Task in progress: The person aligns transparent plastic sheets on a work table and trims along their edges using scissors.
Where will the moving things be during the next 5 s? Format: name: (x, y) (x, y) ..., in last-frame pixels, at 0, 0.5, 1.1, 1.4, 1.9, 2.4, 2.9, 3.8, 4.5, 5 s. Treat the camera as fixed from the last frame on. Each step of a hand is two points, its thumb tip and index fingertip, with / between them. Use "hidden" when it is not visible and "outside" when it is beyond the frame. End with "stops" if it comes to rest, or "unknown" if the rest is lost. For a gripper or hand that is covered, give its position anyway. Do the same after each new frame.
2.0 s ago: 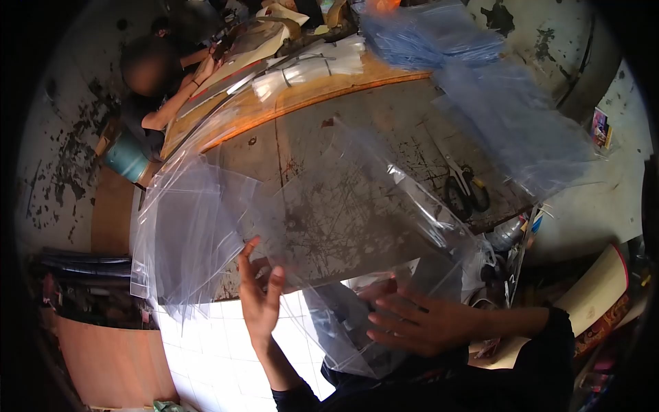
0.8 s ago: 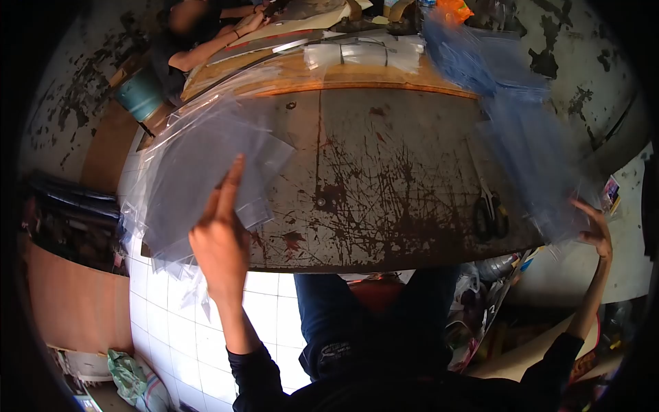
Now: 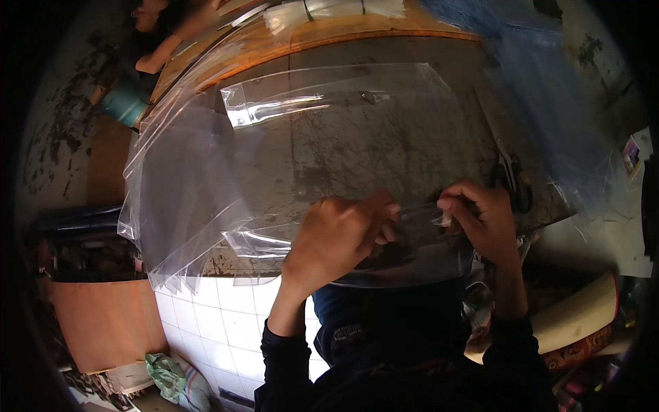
clear plastic sheet: (345, 170) (339, 170) (320, 189) (313, 212) (310, 224) (314, 212) (323, 218) (330, 213) stops
black-handled scissors: (508, 165) (508, 165) (508, 165) (508, 165) (504, 168) (520, 208) (449, 307) (464, 277) (462, 275) (461, 270)
left hand: (397, 217)/(390, 217) (249, 209)/(241, 203) (203, 253)/(188, 248) outside (417, 297)/(414, 266) (427, 279)/(411, 228) (433, 294)/(424, 266) (429, 277)/(448, 254) (432, 276)/(446, 253) (433, 274)/(447, 251)
right hand: (441, 199)/(442, 204) (446, 191)/(444, 199) (440, 222)/(440, 208) (459, 147)/(460, 129) (504, 182)/(510, 154) (527, 236)/(526, 202) (437, 360)/(441, 314) (450, 339)/(456, 297) (457, 341)/(461, 295) (458, 334)/(459, 292)

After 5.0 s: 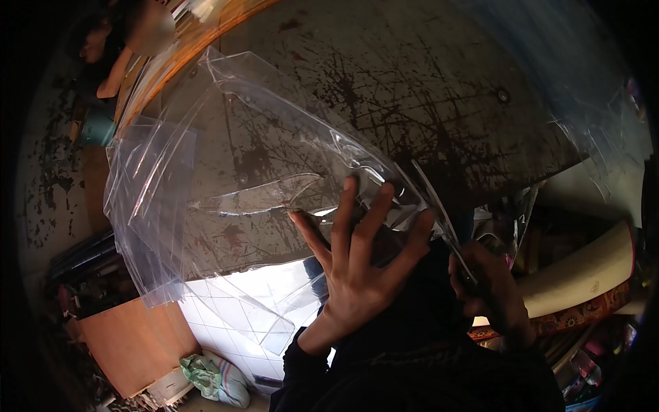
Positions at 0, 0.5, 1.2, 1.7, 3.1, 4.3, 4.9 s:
clear plastic sheet: (276, 201) (276, 202) (276, 204) (267, 204) (268, 206) (265, 208) (284, 198)
black-handled scissors: (451, 239) (448, 238) (450, 243) (445, 236) (462, 254) (456, 245) (468, 257)
left hand: (416, 248)/(425, 221) (415, 247)/(423, 226) (421, 247)/(396, 203) (409, 237)/(394, 194) (406, 223)/(375, 179) (377, 309)/(350, 256) (373, 155)/(371, 141)
right hand: (448, 323)/(450, 267) (448, 319)/(454, 267) (452, 304)/(458, 258) (440, 305)/(445, 252) (460, 304)/(459, 281) (441, 300)/(447, 262) (455, 324)/(457, 281)

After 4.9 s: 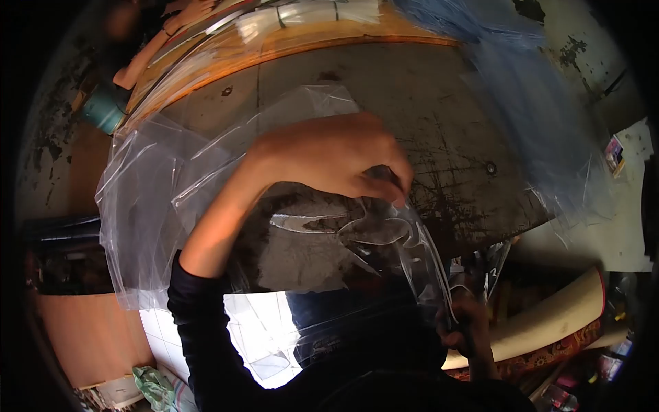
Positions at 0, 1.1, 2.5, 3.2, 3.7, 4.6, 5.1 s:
clear plastic sheet: (314, 232) (313, 226) (299, 217) (305, 207) stops
black-handled scissors: (446, 299) (459, 293) (450, 273) (442, 275) (442, 278) (440, 260) (438, 264)
left hand: (394, 208)/(393, 197) (406, 199)/(403, 193) (388, 182)/(418, 169) (382, 173)/(383, 164) (382, 172)/(385, 166) (388, 178)/(393, 161) (390, 180)/(392, 162)
right hand: (438, 349)/(439, 315) (449, 335)/(452, 303) (438, 309)/(444, 288) (430, 307)/(438, 285) (427, 308)/(436, 288) (432, 290)/(438, 275) (428, 289)/(435, 277)

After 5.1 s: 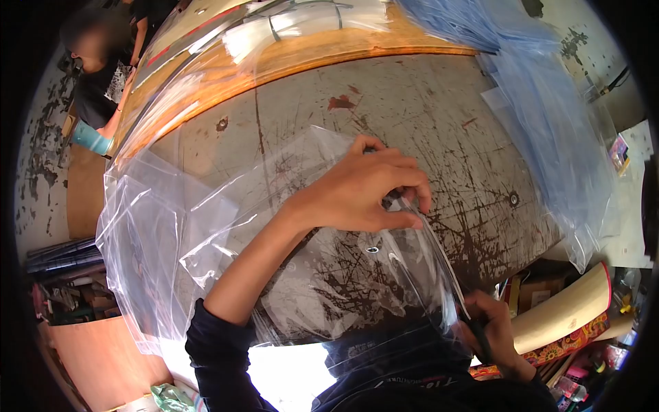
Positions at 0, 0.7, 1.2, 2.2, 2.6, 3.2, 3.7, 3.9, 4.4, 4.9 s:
clear plastic sheet: (327, 263) (323, 264) (317, 261) (321, 264) (321, 258) (314, 265) stops
black-handled scissors: (460, 301) (462, 292) (451, 284) (450, 288) (450, 290) (437, 277) (434, 271) (435, 270) (437, 275) (428, 258)
left hand: (418, 229)/(419, 210) (390, 188)/(401, 172) (396, 201)/(415, 159) (398, 204)/(414, 166) (377, 173)/(372, 158) (374, 163)/(378, 156) (372, 160)/(378, 156) (374, 161)/(381, 155) (371, 160)/(392, 135) (369, 157)/(391, 133)
right hand: (451, 325)/(457, 313) (456, 320)/(459, 307) (445, 314)/(450, 300) (441, 310)/(448, 304) (442, 314)/(450, 303) (421, 307)/(437, 289) (417, 296)/(434, 283) (417, 298)/(433, 284) (427, 301)/(434, 284) (414, 276)/(424, 269)

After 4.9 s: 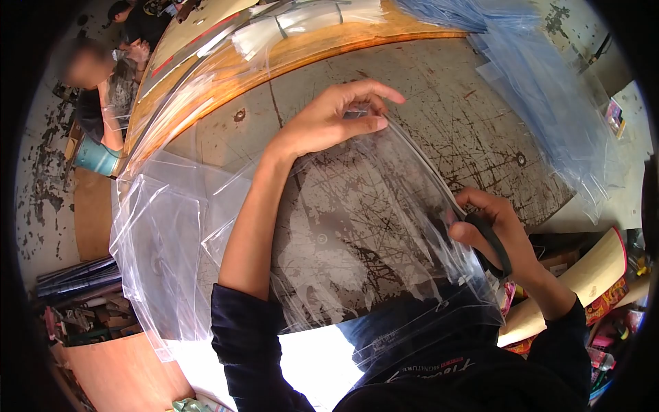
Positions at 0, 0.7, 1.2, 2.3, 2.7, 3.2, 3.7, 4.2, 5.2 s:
clear plastic sheet: (345, 235) (368, 239) (377, 245) (363, 225) (333, 222) (331, 226) (325, 221) (330, 249) (369, 287)
black-handled scissors: (456, 208) (490, 174) (471, 180) (516, 193) (523, 181) (526, 189) stops
thin clear plastic strip: hidden (447, 181) (226, 40) hidden hidden hidden hidden hidden hidden
left hand: (387, 127)/(404, 104) (393, 115)/(395, 105) (220, 4)/outside (496, 315)/(512, 277) (425, 319)/(442, 287) (420, 318)/(441, 286) (419, 320)/(443, 287) (415, 371)/(424, 335) (473, 240)/(485, 232)
right hand: (446, 229)/(452, 225) (486, 195)/(504, 172) (478, 200)/(497, 184) (523, 225)/(535, 192) (530, 217)/(540, 192) (487, 218)/(480, 202) (488, 226)/(489, 216) (486, 262)/(481, 248) (491, 267)/(491, 247)

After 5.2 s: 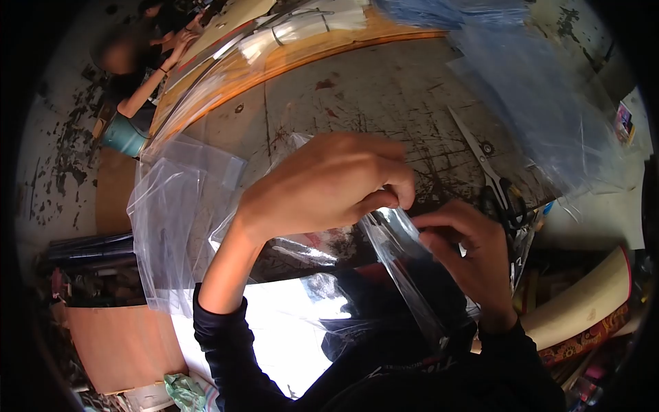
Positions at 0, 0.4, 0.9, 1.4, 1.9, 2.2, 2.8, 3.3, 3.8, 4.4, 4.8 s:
clear plastic sheet: (324, 257) (331, 248) (336, 249) (376, 176) (382, 176) (390, 169) (387, 165) (382, 169) (367, 170) (328, 208) (317, 194)
left hand: (391, 207)/(401, 199) (350, 156)/(350, 151) (317, 155)/(327, 143) (220, 288)/(214, 270) (336, 298)/(333, 280) (351, 299)/(340, 277) (307, 222)/(312, 185) (307, 219)/(306, 210) (298, 232)/(297, 238) (373, 337)/(374, 307) (375, 273)/(365, 226)
right hand: (421, 242)/(418, 220) (437, 246)/(434, 235) (466, 236)/(464, 228) (499, 176)/(503, 170) (323, 301)/(330, 265) (397, 250)/(397, 258) (408, 247)/(401, 254) (406, 251)/(402, 260) (388, 284)/(382, 268) (429, 123)/(395, 86) (417, 164)/(415, 107)

